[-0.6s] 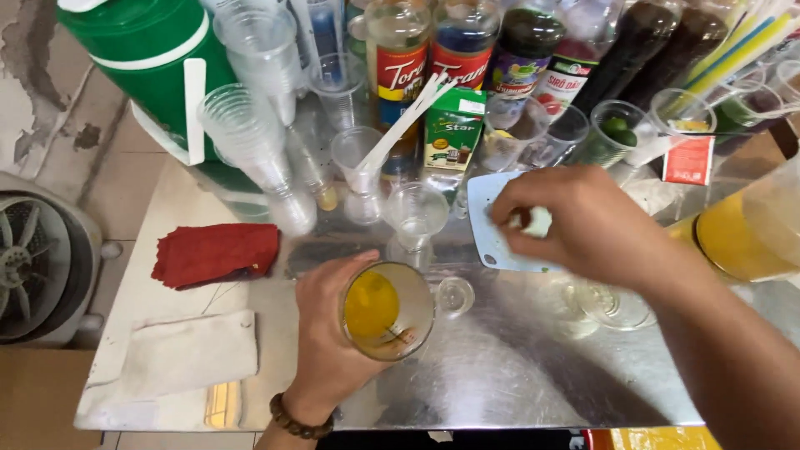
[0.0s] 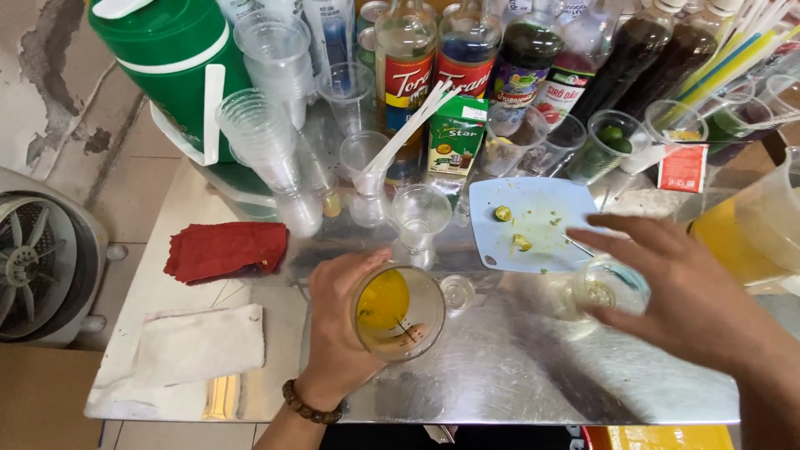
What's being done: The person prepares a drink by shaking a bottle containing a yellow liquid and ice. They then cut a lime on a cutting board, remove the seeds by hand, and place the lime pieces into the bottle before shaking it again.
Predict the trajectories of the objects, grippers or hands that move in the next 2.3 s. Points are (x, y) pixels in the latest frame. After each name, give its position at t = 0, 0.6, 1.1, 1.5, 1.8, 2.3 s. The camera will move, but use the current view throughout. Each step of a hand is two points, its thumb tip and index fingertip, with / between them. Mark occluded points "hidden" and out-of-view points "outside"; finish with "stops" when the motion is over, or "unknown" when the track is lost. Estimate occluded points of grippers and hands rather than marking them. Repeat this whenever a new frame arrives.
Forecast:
clear shaker with yellow liquid: (394, 309) (343, 255) (332, 218) (331, 210) stops
clear plastic cup with pale liquid: (602, 292) (486, 285) (468, 279) (470, 279) (446, 256) (437, 256)
knife with light blue handle: (585, 249) (585, 249) (585, 249) (600, 253) (611, 256) (626, 259)
small cut lime piece: (521, 243) (521, 243) (521, 243) (521, 243) (536, 246) (541, 243)
left hand: (428, 326)/(378, 261) (395, 289)/(340, 221) (349, 250)/(268, 178) (483, 320)/(453, 274) (467, 289)/(451, 246) (513, 274)/(536, 237)
right hand: (584, 311)/(570, 234) (470, 332)/(455, 238) (534, 269)/(534, 199) (548, 253)/(540, 223) (551, 255)/(536, 242) (633, 278)/(639, 267)

